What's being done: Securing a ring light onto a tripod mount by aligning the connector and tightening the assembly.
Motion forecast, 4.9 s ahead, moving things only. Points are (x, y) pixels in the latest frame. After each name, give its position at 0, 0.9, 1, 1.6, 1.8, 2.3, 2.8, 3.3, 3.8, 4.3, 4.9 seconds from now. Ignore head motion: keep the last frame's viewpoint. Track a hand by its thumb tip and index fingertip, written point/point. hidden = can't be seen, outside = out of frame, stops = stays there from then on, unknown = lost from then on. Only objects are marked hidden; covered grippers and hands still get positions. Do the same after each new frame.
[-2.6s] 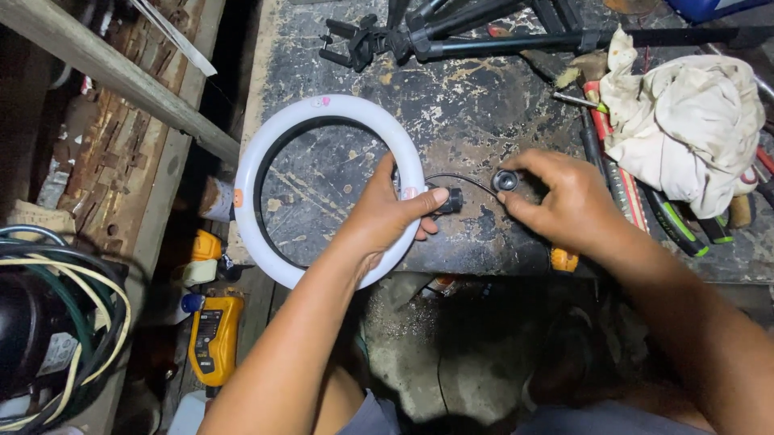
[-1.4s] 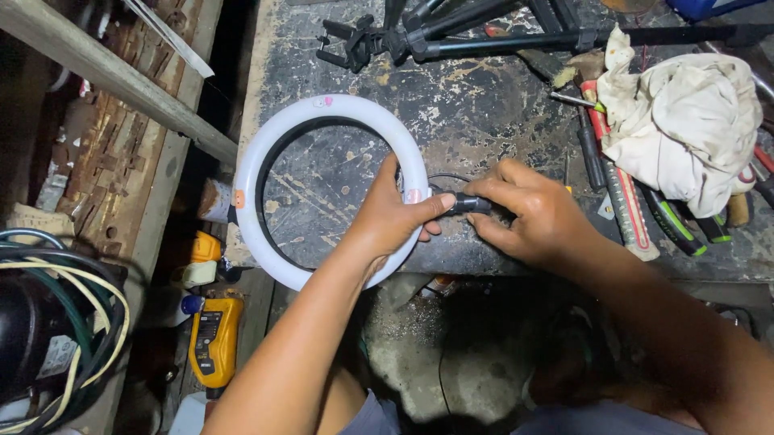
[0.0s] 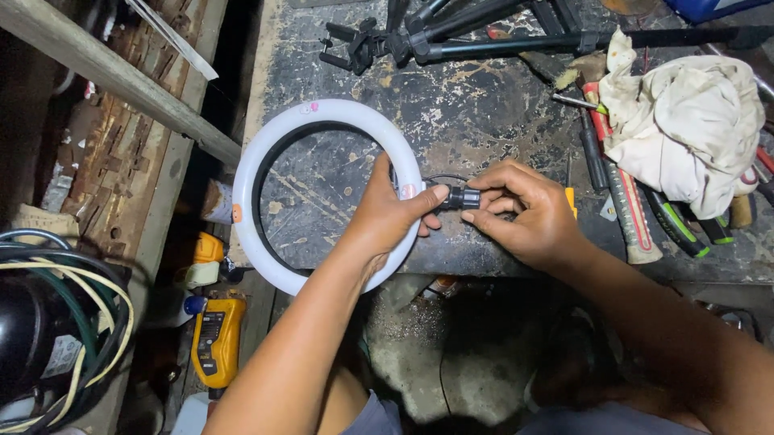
black ball-head connector: (463, 198) (468, 200) (471, 199) (474, 199) (479, 203) (491, 191) (499, 192) (501, 197) (516, 197) (527, 235) (469, 206)
left hand: (448, 189)/(400, 156) (460, 198)/(406, 161) (461, 195)/(415, 167) (466, 200)/(433, 171) (470, 197)/(440, 177) (436, 188)/(409, 172) (482, 199)/(476, 181) (487, 199)/(484, 185) (495, 207)/(493, 185) (508, 227)/(514, 226) (456, 219)/(453, 201)
right hand: (470, 216)/(471, 186) (475, 218)/(478, 190) (474, 220)/(476, 189) (479, 217)/(477, 186) (471, 229)/(466, 192) (491, 210)/(490, 176) (492, 209)/(489, 174) (492, 214)/(525, 184) (527, 217)/(531, 183) (569, 253)/(547, 252) (487, 215)/(479, 190)

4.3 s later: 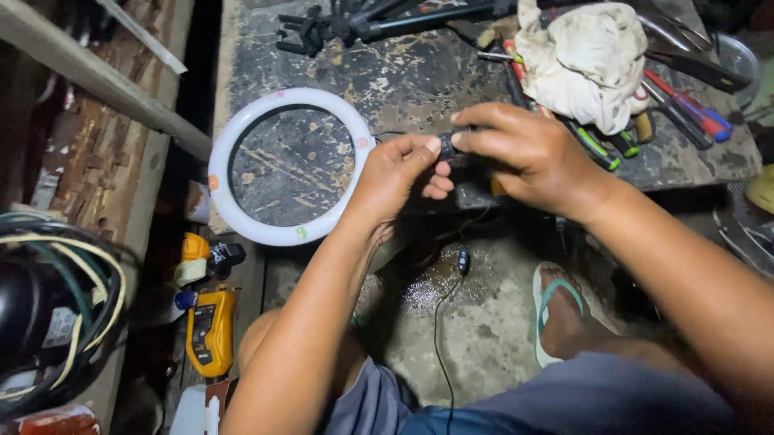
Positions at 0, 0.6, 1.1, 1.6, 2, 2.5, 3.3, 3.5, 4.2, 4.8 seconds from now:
black ball-head connector: (449, 145) (406, 139) (383, 120) (427, 146) (445, 154) (421, 155) (425, 151) (426, 153) (434, 160) (470, 105)
left hand: (436, 145)/(445, 148) (398, 152)/(396, 141) (376, 125)/(379, 135) (421, 158)/(415, 143) (432, 160)/(429, 145) (412, 163)/(411, 149) (411, 161)/(418, 145) (413, 162)/(424, 151) (423, 174)/(425, 155) (354, 156)/(341, 139)
right hand: (479, 150)/(458, 146) (422, 143)/(411, 122) (415, 129)/(395, 113) (444, 108)/(459, 170) (472, 142)/(463, 103) (441, 169)/(431, 117) (441, 163)/(429, 124) (429, 163)/(435, 140) (441, 174)/(442, 153) (470, 119)/(470, 85)

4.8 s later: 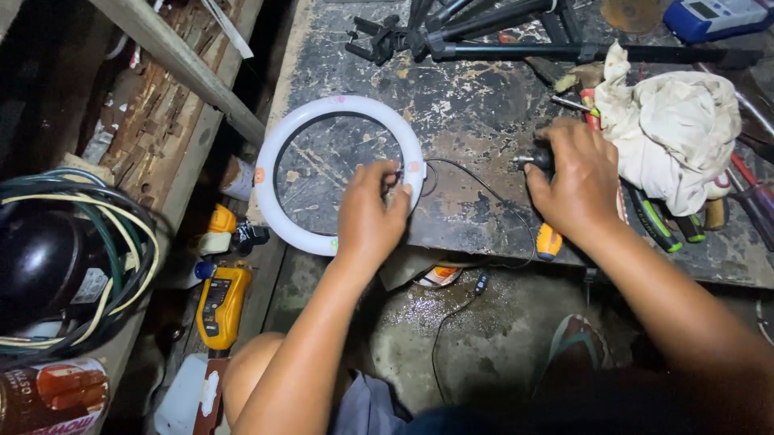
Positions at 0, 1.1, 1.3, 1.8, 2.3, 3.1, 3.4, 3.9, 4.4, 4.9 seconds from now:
white ring light: (339, 175) (327, 173) (321, 170) (325, 167) (333, 169) stops
black tripod stand: (518, 34) (526, 7) (531, 5) (606, 37) (616, 55) (603, 56) (605, 52) (602, 53) stops
black phone clamp: (368, 40) (363, 38) (368, 40) (459, 144) (467, 147) (463, 138) stops
left hand: (405, 190)/(395, 169) (397, 197)/(381, 171) (392, 191)/(377, 172) (401, 191)/(385, 170) (450, 186)/(448, 159) (479, 147)/(481, 149) (477, 152)/(483, 149) (474, 158)/(481, 151) (474, 169)/(480, 144) (471, 161)/(476, 149)
right hand: (532, 172)/(542, 138) (407, 62)/(414, 18) (438, 39)/(425, 31) (555, 129)/(551, 113) (512, 171)/(512, 161) (504, 156)/(503, 163) (506, 160)/(513, 146) (508, 156)/(510, 155) (507, 153)/(512, 156) (506, 155)/(509, 149)

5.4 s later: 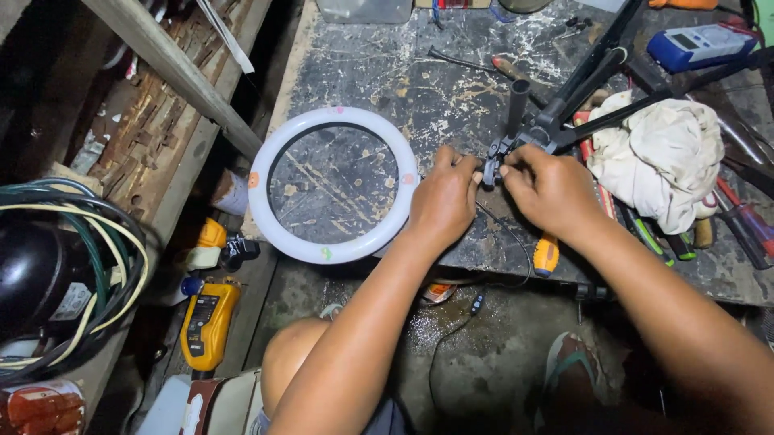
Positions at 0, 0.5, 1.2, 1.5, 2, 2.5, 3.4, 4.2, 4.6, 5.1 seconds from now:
white ring light: (333, 184) (333, 184) (333, 184) (333, 184) (338, 185) (374, 155) (369, 157) (393, 177) (389, 175) (405, 195)
black tripod stand: (596, 80) (598, 81) (597, 80) (597, 80) (599, 83) (600, 78) (621, 78) (621, 71) (624, 70) (629, 69)
left hand: (475, 178)/(476, 172) (476, 180)/(476, 173) (474, 186)/(470, 173) (466, 188)/(464, 173) (420, 205)/(395, 181) (465, 193)/(432, 153) (476, 173)/(448, 138) (483, 183)/(462, 156) (477, 166)/(456, 146) (487, 175)/(487, 162)
right hand: (511, 173)/(511, 166) (511, 174)/(512, 169) (503, 185)/(498, 174) (506, 186)/(504, 170) (480, 190)/(498, 161) (501, 163)/(511, 147) (528, 166)/(534, 148) (514, 163)/(516, 149) (510, 165)/(513, 149) (517, 170)/(518, 154)

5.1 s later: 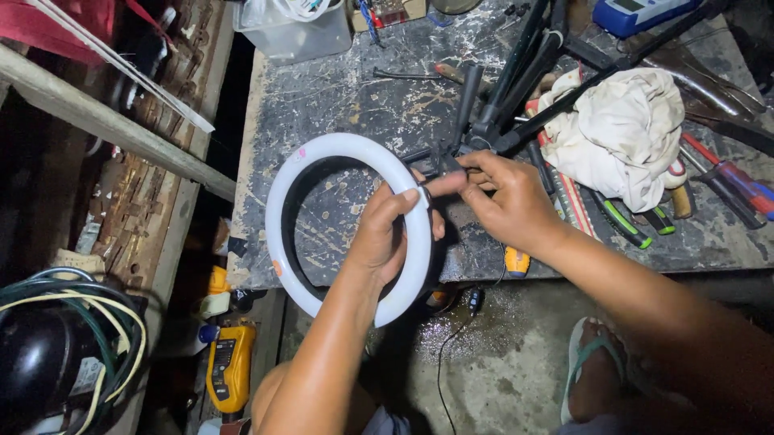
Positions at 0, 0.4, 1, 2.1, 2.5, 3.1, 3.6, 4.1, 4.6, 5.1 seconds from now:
white ring light: (348, 230) (354, 227) (356, 220) (358, 195) (342, 189) (337, 176) (339, 167) (339, 172) (349, 181) (346, 177)
left hand: (420, 196)/(422, 181) (427, 183)/(431, 166) (425, 174)/(430, 158) (431, 168)/(439, 159) (432, 161)/(416, 150) (444, 164)/(418, 136) (452, 172)/(437, 139) (452, 173)/(439, 143) (462, 172)/(447, 143) (459, 167)/(447, 147)
right hand: (461, 179)/(460, 163) (460, 182)/(458, 166) (465, 179)/(454, 164) (470, 176)/(462, 165) (467, 178)/(459, 168) (468, 173)/(460, 160) (474, 174)/(467, 173) (478, 186)/(464, 185) (480, 163)/(471, 175) (482, 172)/(471, 189)

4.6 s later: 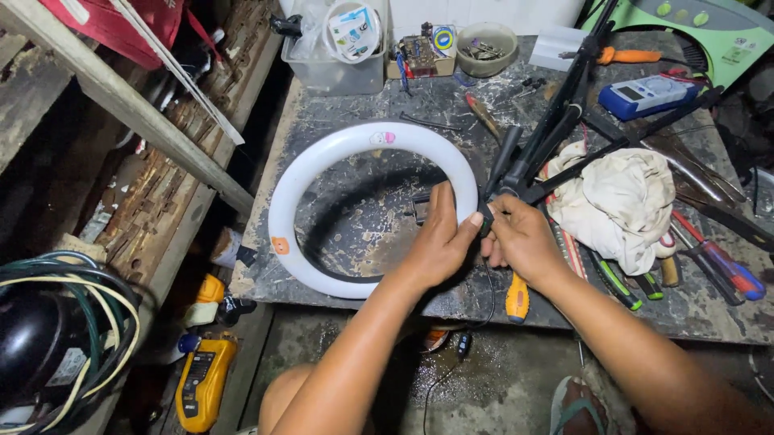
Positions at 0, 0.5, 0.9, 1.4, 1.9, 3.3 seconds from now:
white ring light: (373, 209) (370, 205) (371, 204) (372, 206) (373, 214) (344, 180)
black tripod stand: (559, 130) (561, 129) (563, 127) (561, 128) (560, 128) (583, 90)
left hand: (476, 216)/(464, 188) (474, 211)/(463, 192) (490, 232)/(458, 191) (490, 233)/(463, 194) (480, 227)/(462, 200) (466, 200)/(436, 208)
right hand: (491, 211)/(480, 220) (492, 219)/(479, 233) (491, 209)/(480, 236) (493, 214)/(481, 229) (496, 212)/(481, 232) (555, 140)/(559, 112)

